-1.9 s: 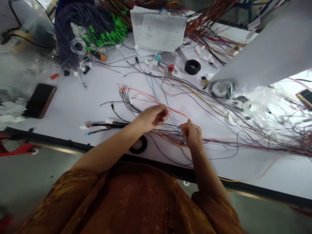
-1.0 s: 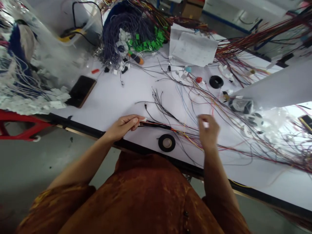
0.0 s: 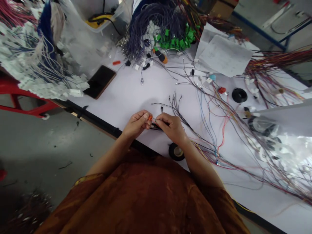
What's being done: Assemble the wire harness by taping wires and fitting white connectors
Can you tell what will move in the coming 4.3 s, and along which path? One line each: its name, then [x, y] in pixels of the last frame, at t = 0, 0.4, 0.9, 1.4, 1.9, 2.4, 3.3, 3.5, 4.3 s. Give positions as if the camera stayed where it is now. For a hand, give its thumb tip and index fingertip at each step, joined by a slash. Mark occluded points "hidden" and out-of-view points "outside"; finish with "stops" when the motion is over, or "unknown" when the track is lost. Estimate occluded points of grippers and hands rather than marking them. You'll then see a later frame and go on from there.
red wire with orange connector: [151, 119] [150, 122] [153, 127] [151, 131] [151, 131] [150, 128] [149, 119] [146, 116] [149, 115]
black tape roll: [177, 151] [177, 151] [177, 151] [177, 151] [177, 151] [177, 151] [168, 125] [161, 116] hidden
thin black wire: [165, 123] [162, 124] [162, 129] [158, 131] [159, 133] [159, 132] [152, 120] [148, 116] [151, 117]
left hand: [149, 114]/[150, 117] [149, 117]/[150, 121] [152, 125]/[151, 126] [152, 127]/[150, 132] [151, 129]/[148, 129] [148, 127]/[148, 126] [141, 112]/[142, 114] [142, 112]/[144, 113] [150, 115]/[150, 114]
right hand: [157, 121]/[157, 124] [157, 124]/[158, 128] [156, 129]/[157, 134] [156, 133]/[159, 137] [154, 130]/[154, 135] [152, 130]/[151, 133] [171, 123]/[171, 117] [164, 112]/[162, 105] unknown

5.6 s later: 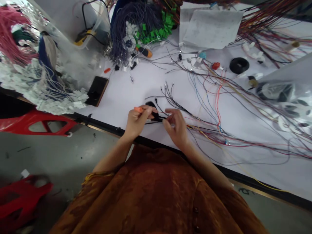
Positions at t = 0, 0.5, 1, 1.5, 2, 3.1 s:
red wire with orange connector: [145, 112] [148, 107] [150, 110] [148, 109] [150, 112] [144, 120]
black tape roll: [152, 110] [160, 121] [160, 121] [173, 113] [167, 117] [174, 143]
thin black wire: [152, 114] [153, 109] [155, 113] [150, 109] [151, 112] [146, 120]
left hand: [152, 108]/[154, 111] [149, 102]/[152, 107] [156, 107]/[158, 112] [155, 110]/[156, 111] [162, 117]/[161, 120] [136, 114]/[137, 119]
right hand: [162, 120]/[163, 110] [167, 123]/[169, 111] [164, 117]/[166, 107] [175, 116]/[176, 106] [162, 119]/[162, 117] [152, 121]/[154, 122]

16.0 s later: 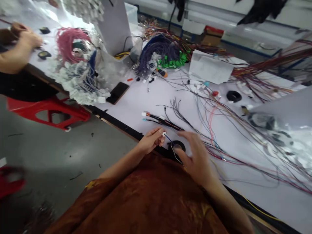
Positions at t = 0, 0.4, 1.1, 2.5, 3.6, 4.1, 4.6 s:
white connector with blue and white wires: [169, 139] [175, 137] [167, 127] [190, 130] [176, 134] [175, 130] [174, 128]
thin black wire: [180, 117] [180, 117] [180, 117] [180, 117] [184, 118] [194, 99] hidden
left hand: [164, 129]/[165, 133] [174, 131]/[169, 139] [161, 117]/[158, 121] [185, 126]/[187, 127] [176, 127]/[176, 127] [175, 123]/[174, 125] [173, 119]/[174, 123]

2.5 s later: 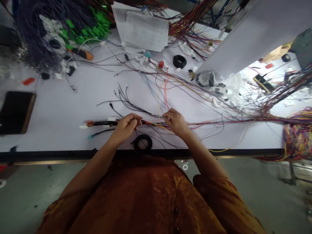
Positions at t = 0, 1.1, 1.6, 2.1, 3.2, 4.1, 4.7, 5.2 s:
white connector with blue and white wires: [146, 120] [134, 131] [130, 128] [122, 131] [99, 137] [109, 141] [111, 132] [121, 127]
thin black wire: [132, 109] [136, 108] [133, 83] hidden [105, 128] [114, 133] [114, 131] [124, 126]
left hand: [137, 120]/[141, 120] [129, 125]/[131, 123] [125, 122]/[128, 123] [112, 123]/[123, 122] [81, 128]/[95, 130] [97, 132]/[101, 139] [96, 127]/[100, 131] [93, 117]/[99, 122]
right hand: [165, 117]/[162, 117] [152, 115]/[151, 116] [147, 84]/[145, 89] unknown

